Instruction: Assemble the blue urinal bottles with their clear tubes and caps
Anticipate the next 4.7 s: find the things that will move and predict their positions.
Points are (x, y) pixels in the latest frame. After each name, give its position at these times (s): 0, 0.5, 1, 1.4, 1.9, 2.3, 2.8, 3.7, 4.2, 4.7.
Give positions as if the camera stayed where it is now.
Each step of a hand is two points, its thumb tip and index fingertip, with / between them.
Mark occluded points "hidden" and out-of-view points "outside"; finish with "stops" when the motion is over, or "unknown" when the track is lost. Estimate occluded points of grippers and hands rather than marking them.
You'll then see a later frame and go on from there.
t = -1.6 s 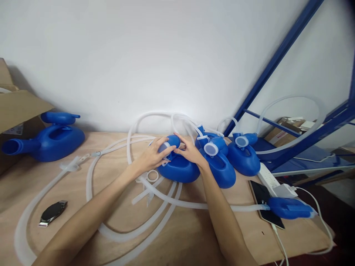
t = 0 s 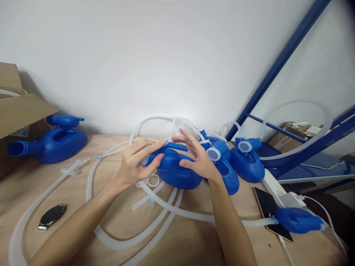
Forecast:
blue funnel receiver with white cap: (165, 156) (164, 159) (164, 159) (165, 160) (161, 159) (163, 161) (161, 158) (175, 156) (175, 151) (175, 151)
left hand: (161, 154)/(169, 143) (165, 161)/(174, 157) (166, 167)/(173, 170) (166, 171)/(171, 176) (168, 180)/(175, 184) (168, 175)/(177, 171) (162, 166)/(165, 152) (170, 173)/(174, 176) (142, 164)/(150, 150) unknown
right hand: (177, 164)/(177, 129) (176, 145)/(163, 146) (174, 157)/(167, 152) (173, 162)/(164, 153) (173, 169)/(166, 153) (176, 158)/(172, 155) (180, 156)/(180, 142) (185, 167)/(186, 163) (187, 166)/(187, 161) (190, 162)/(181, 152)

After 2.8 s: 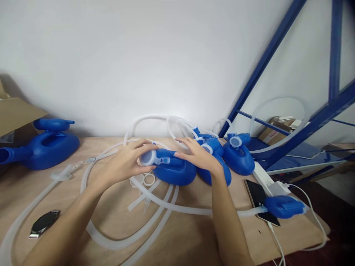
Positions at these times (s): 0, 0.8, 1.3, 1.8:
blue funnel receiver with white cap: (155, 157) (169, 155) (170, 149) (170, 149)
left hand: (155, 165)/(158, 151) (164, 171)/(168, 174) (137, 164)/(144, 150) unknown
right hand: (174, 154)/(173, 141) (179, 164)/(180, 161) (181, 164)/(181, 159) (185, 159)/(175, 151)

